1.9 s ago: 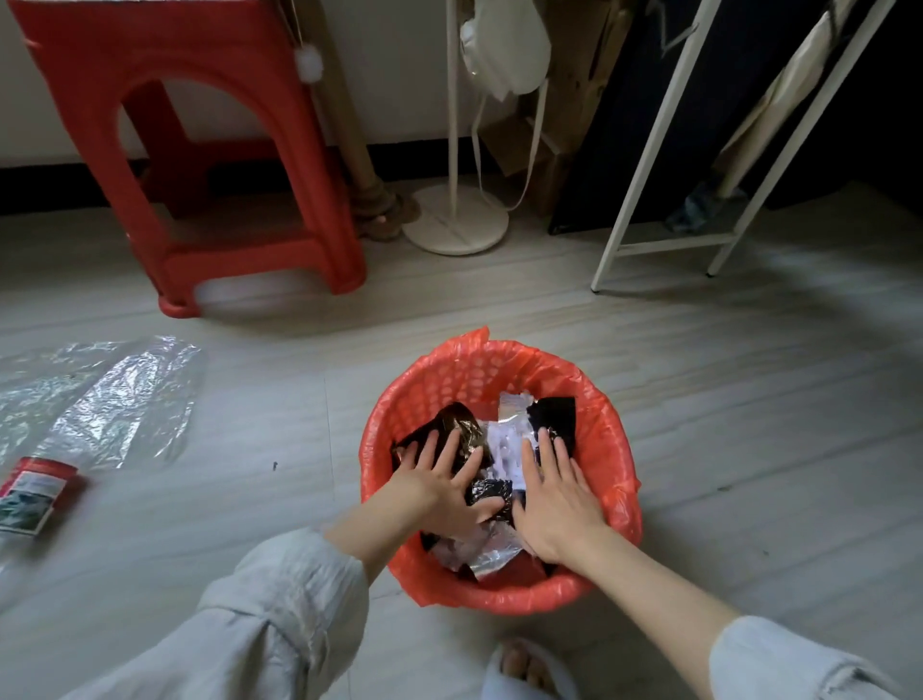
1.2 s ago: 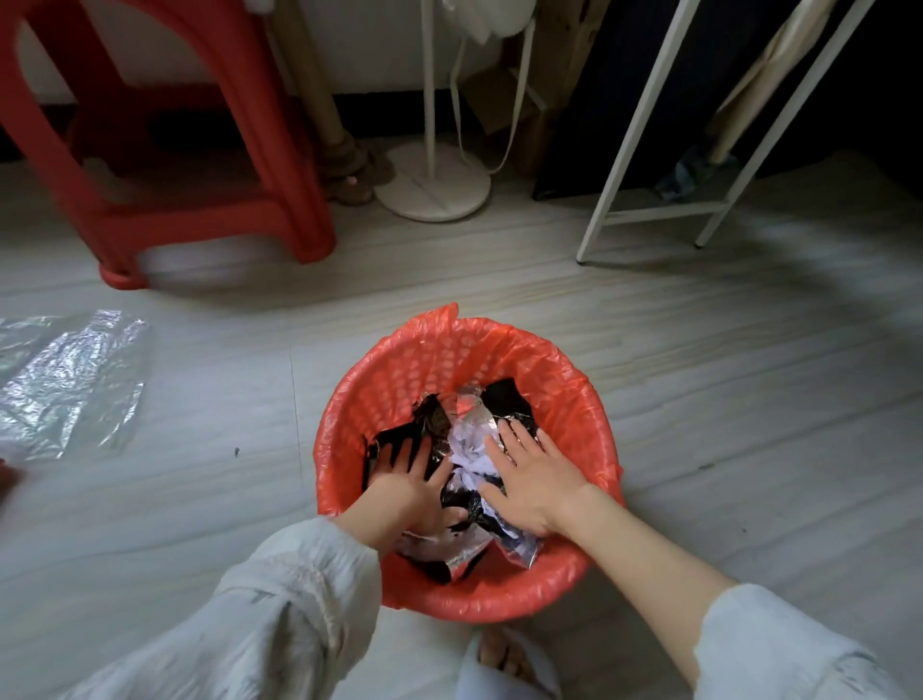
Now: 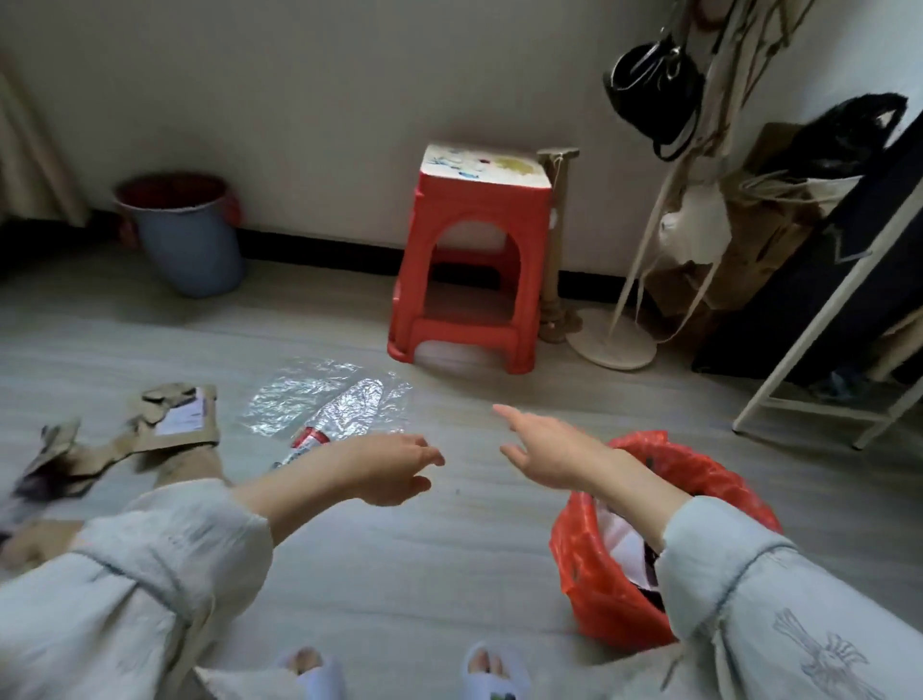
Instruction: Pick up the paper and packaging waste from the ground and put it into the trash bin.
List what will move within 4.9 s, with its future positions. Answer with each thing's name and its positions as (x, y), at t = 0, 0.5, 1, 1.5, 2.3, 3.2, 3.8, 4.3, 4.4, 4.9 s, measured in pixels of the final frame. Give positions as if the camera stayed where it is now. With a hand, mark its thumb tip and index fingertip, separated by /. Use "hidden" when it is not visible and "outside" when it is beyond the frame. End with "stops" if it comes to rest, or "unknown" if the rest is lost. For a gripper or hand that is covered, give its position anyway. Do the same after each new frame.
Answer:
clear plastic bag: (329, 401) (329, 401) (377, 431) (383, 432) (412, 457) (417, 462) (402, 447) (404, 440) (401, 430) (421, 445)
left hand: (434, 472)/(447, 449) (312, 477)/(322, 464) (316, 521)/(326, 515) (322, 531)/(332, 515) (391, 442)/(315, 374) (382, 449)/(378, 443) (328, 468)/(339, 462) (366, 524)/(391, 388) (366, 476)/(390, 408) (329, 448)/(357, 449)
right hand: (503, 442)/(495, 400) (374, 442)/(371, 413) (393, 520)/(397, 494) (391, 462)/(393, 466) (401, 399)/(392, 397) (440, 407)/(440, 411) (456, 400)/(429, 402) (463, 431)/(448, 428) (465, 441)/(451, 438) (388, 505)/(409, 396)

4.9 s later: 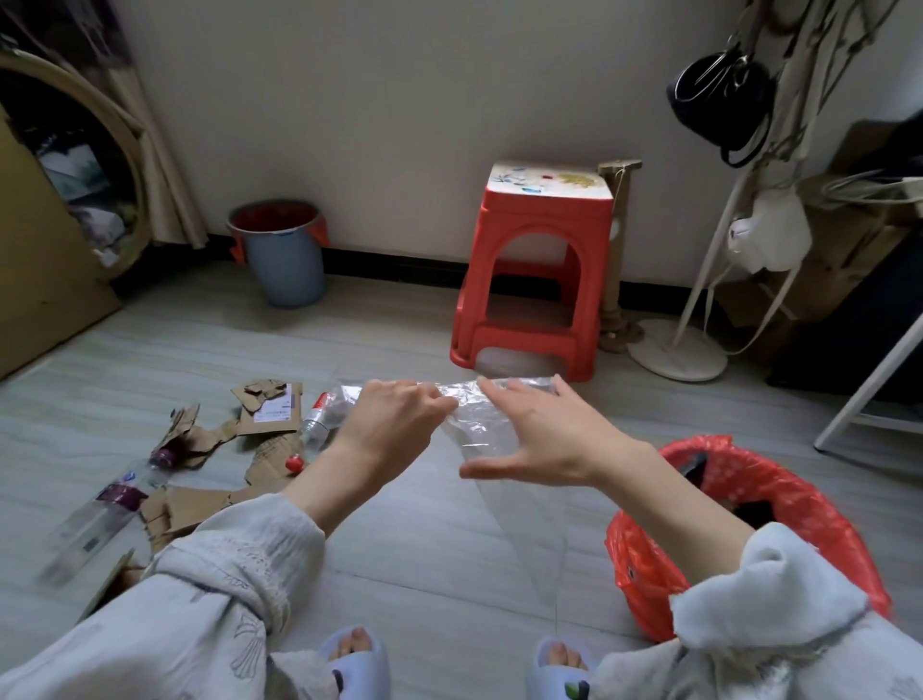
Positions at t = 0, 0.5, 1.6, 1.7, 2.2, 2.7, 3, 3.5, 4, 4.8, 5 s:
clear plastic bag: (483, 433) (449, 386) (451, 388) (459, 387) (490, 391) (483, 389) (485, 399) (547, 398) (742, 405) (690, 526) (684, 530)
left hand: (408, 418)/(431, 421) (455, 394)/(479, 379) (445, 384)/(437, 353) (450, 393)/(464, 365) (452, 373)/(448, 383) (472, 412)/(461, 364) (453, 387)/(444, 383) (507, 392)/(517, 397) (691, 420)/(723, 400) (652, 507)/(653, 484) (649, 507)/(653, 484)
right hand: (459, 460)/(477, 376) (428, 452)/(438, 379) (502, 391)/(471, 380) (498, 378)/(467, 360) (483, 374)/(500, 392) (491, 398)/(481, 374) (480, 410)/(471, 381) (535, 442)/(547, 379) (720, 430)/(763, 381) (705, 526)/(700, 523) (706, 531)/(707, 527)

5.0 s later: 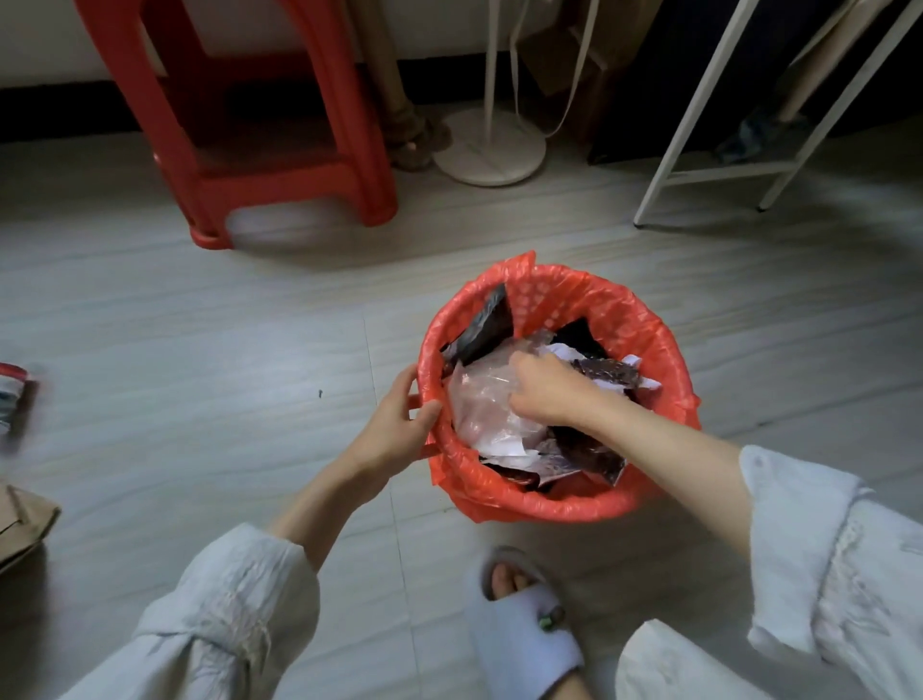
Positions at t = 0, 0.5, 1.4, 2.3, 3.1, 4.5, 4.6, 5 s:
clear plastic bag: (493, 397) (493, 386) (554, 352) (505, 431) (493, 441) (514, 414) (524, 423) (524, 417)
left hand: (438, 394)/(443, 358) (438, 393)/(443, 356) (473, 399)/(478, 400) (497, 362)/(491, 352) (461, 390)/(466, 393) (492, 402)/(484, 368) (509, 419)/(517, 368) (536, 402)/(530, 347)
right hand: (516, 390)/(519, 381) (533, 365)/(517, 336) (566, 342)/(574, 320) (516, 405)/(515, 384) (484, 437)/(470, 443) (530, 416)/(532, 373) (534, 430)/(519, 398) (527, 420)/(536, 388)

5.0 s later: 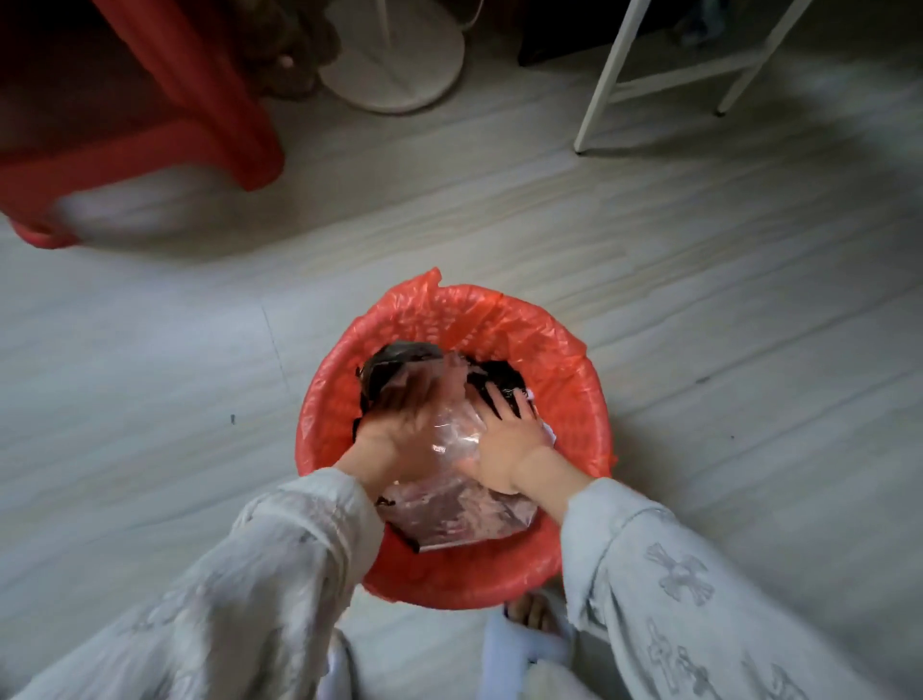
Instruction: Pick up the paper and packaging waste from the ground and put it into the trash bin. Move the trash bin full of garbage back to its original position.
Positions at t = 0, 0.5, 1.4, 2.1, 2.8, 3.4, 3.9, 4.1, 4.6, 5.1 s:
red trash basket with red liner: (454, 440) (454, 440) (682, 451) hidden hidden outside outside outside outside outside
clear plastic bag: (447, 447) (664, 407) stops
left hand: (457, 436)/(448, 365) (378, 463)/(398, 394) (206, 319)/(350, 267) unknown
right hand: (450, 451)/(463, 401) (513, 448)/(504, 384) outside unknown

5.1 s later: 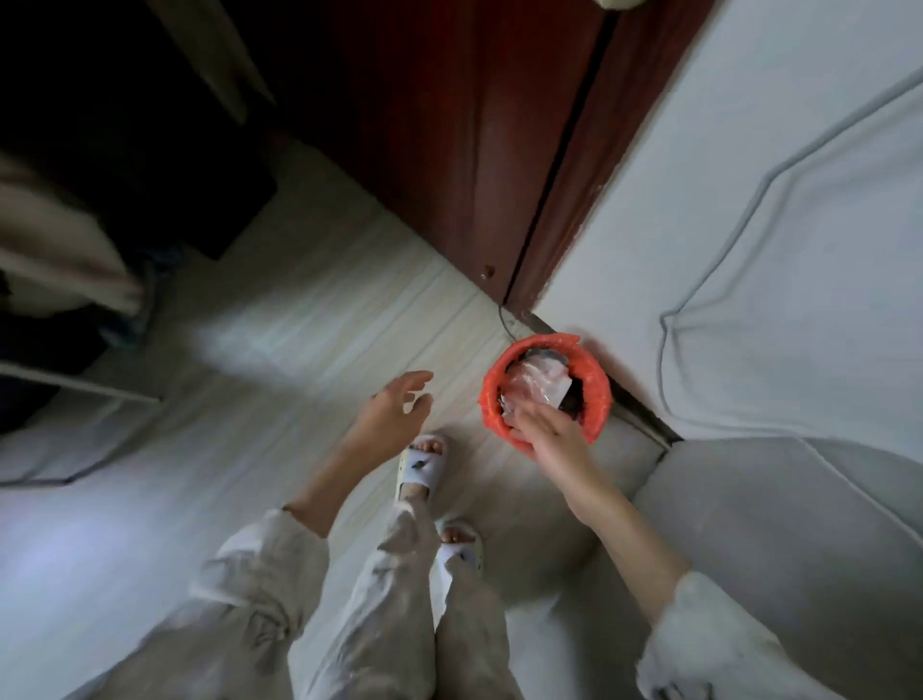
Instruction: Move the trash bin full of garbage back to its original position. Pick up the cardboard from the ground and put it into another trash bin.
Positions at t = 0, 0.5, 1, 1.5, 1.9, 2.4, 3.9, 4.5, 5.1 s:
left hand: (427, 394)/(431, 373) outside unknown
right hand: (508, 413)/(502, 410) outside unknown

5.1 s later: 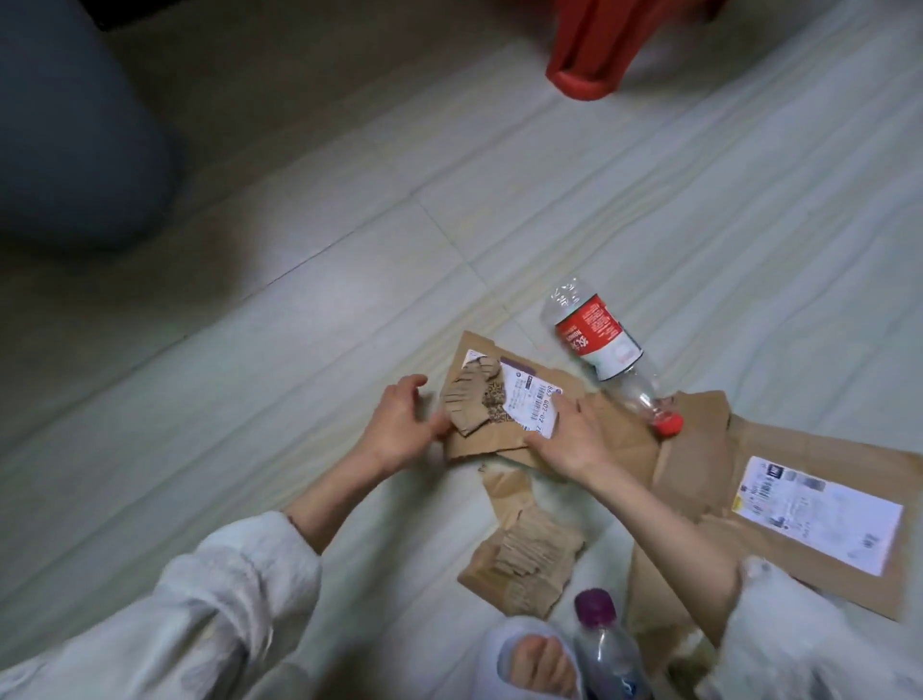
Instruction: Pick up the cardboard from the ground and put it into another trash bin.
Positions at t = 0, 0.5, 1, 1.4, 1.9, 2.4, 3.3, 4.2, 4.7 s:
small cardboard piece with white label and scraps: (502, 401) (471, 400) (440, 389) (410, 310) outside outside (335, 107) (335, 107) hidden
torn corrugated cardboard scraps: (522, 551) (522, 551) (532, 545) (533, 461) outside outside outside hidden hidden
gray trash bin with red liner: (72, 137) (72, 137) (72, 137) (72, 137) (72, 137) (72, 137) (338, 104) (300, 97) (300, 97)
left hand: (452, 412)/(427, 375) (445, 413)/(411, 394) (402, 405)/(380, 382) (369, 326)/(353, 301) unknown
right hand: (526, 432)/(543, 393) (530, 515)/(542, 475) (537, 525)/(548, 505) (533, 439)/(536, 427) outside outside outside (660, 419)/(652, 418) (627, 484)/(671, 434)

